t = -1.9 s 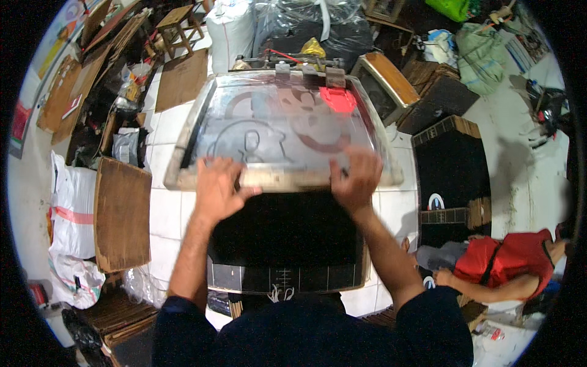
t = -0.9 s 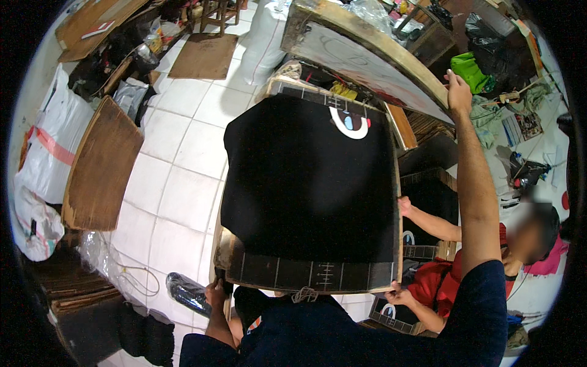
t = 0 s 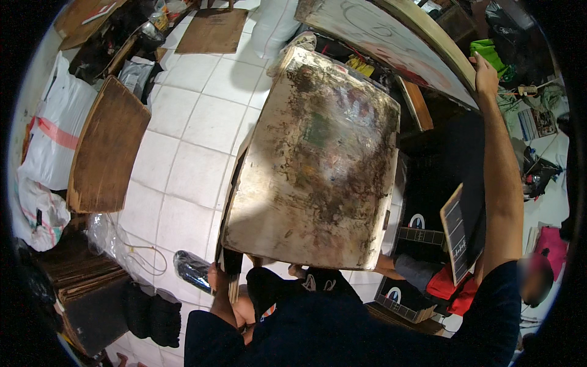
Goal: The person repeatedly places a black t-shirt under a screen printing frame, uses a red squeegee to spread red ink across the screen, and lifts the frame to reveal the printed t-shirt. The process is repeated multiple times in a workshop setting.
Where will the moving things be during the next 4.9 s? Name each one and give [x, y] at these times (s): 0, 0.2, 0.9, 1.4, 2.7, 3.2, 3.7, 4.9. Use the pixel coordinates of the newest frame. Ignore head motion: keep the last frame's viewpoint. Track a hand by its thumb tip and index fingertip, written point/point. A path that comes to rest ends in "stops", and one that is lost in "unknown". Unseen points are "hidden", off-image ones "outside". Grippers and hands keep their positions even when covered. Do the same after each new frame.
screen printing frame: [394, 41] [391, 38] [363, 19] [361, 33] [361, 84] [329, 130] [323, 131] [323, 131]
small wooden squeegee: [465, 99] [465, 99] [465, 99] [465, 99] [465, 99] [402, 95] [390, 95] [385, 98]
board with black t-shirt: [235, 202] [220, 182] [103, 210] [287, 176] [364, 188] stops
left hand: [220, 265]/[216, 263] [199, 248]/[197, 251] unknown
right hand: [474, 52]/[471, 58] [472, 49]/[469, 54] [461, 24]/[462, 27] [470, 58]/[466, 63] [444, 102]/[443, 103] [386, 112]/[395, 94] [379, 103]/[378, 94] [378, 108]/[379, 101]

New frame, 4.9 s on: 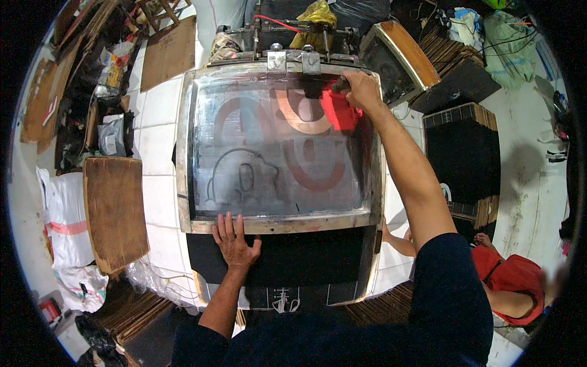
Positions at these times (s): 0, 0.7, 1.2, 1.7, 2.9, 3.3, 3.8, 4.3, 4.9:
screen printing frame: [280, 147] [276, 143] [280, 147] [273, 144] [301, 13] [301, 15] [284, 3] outside [263, 14]
small wooden squeegee: [342, 84] [350, 101] [342, 75] [349, 80] hidden hidden hidden hidden hidden
board with black t-shirt: hidden hidden hidden hidden hidden [238, 267] [151, 285] [114, 290] [259, 218]
left hand: [255, 238]/[239, 216] [248, 233]/[239, 218] [245, 238]/[235, 221] [250, 235]/[238, 220] [241, 288]/[236, 282] [237, 290]/[234, 290] [122, 305]/[121, 308] outside [188, 277]/[195, 280]
right hand: [347, 92]/[345, 81] [353, 106]/[348, 92] [343, 79]/[338, 62] [317, 220]/[319, 202] outside/[440, 23] outside/[440, 20] outside unknown

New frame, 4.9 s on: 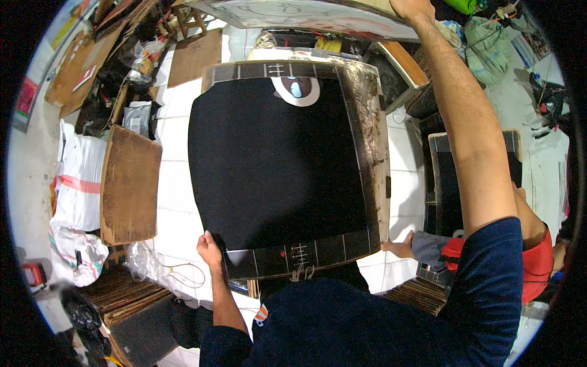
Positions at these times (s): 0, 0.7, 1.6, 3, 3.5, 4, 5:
screen printing frame: [307, 13] [306, 11] [315, 8] [303, 119] [303, 119] [303, 119] [301, 113]
board with black t-shirt: [284, 170] [302, 162] [306, 156] [309, 201] stops
left hand: [206, 231]/[211, 237] [230, 209]/[219, 211] [231, 200]/[212, 203] [288, 180]/[274, 155] [285, 186]/[273, 160] [285, 185]/[274, 160] [286, 169]/[279, 155]
right hand: outside outside outside [352, 71]/[349, 51] [357, 72]/[354, 61] [358, 74]/[354, 64] [360, 77]/[356, 68]

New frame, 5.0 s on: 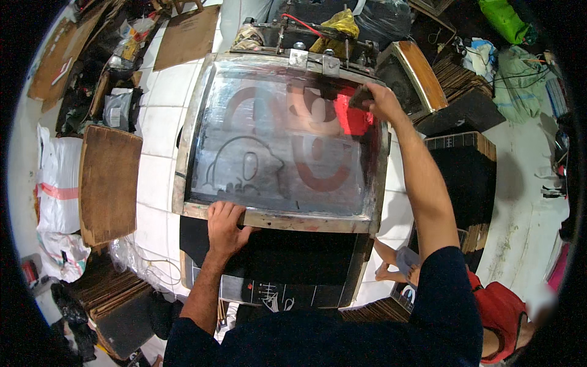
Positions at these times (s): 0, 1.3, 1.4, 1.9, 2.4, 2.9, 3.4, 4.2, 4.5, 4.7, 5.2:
screen printing frame: [283, 141] [344, 41] [346, 37] [347, 9] [330, 4] outside outside [314, 4] stops
board with black t-shirt: hidden hidden hidden [221, 259] [196, 210] [99, 258] [134, 215] [279, 201] [279, 197] [279, 195] [282, 192]
left hand: [251, 224]/[243, 209] [211, 257]/[211, 255] [219, 265]/[220, 264] [228, 281]/[222, 274] [187, 267]/[187, 270] [78, 328]/[80, 327] [118, 314]/[127, 314] [198, 246]/[192, 240] [197, 243]/[189, 240] [195, 239]/[186, 237] [198, 237]/[180, 234]
right hand: [368, 101]/[364, 88] [451, 42]/[452, 47] [454, 37]/[453, 43] [471, 5]/[469, 11] [462, 6]/[461, 15] outside outside outside outside unknown

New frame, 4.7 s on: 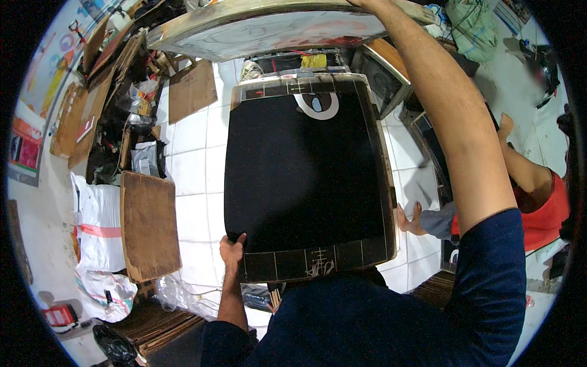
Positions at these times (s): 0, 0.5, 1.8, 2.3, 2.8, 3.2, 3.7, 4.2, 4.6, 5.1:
screen printing frame: [284, 29] [286, 30] [302, 139] [302, 139] [302, 139] [302, 139] [303, 137] [300, 134] [297, 90] [324, 29]
small wooden squeegee: hidden hidden [337, 81] [339, 87] [338, 85] [346, 104] [343, 92] [339, 75] [339, 75] hidden
board with black t-shirt: [307, 179] [309, 177] [319, 223] stops
left hand: [244, 235]/[235, 238] [247, 234]/[230, 238] [295, 211]/[281, 188] [295, 210]/[281, 190] [294, 211]/[282, 189] [294, 205]/[282, 186] [290, 199]/[285, 184] [292, 195]/[286, 181] [215, 151]/[188, 147] [282, 284]/[277, 277]
right hand: outside outside [342, 87]/[334, 72] [343, 95]/[337, 85] [342, 91]/[338, 83] [349, 109]/[346, 103] [344, 96]/[338, 83] [342, 119]/[340, 104] [354, 53]/[362, 47] outside

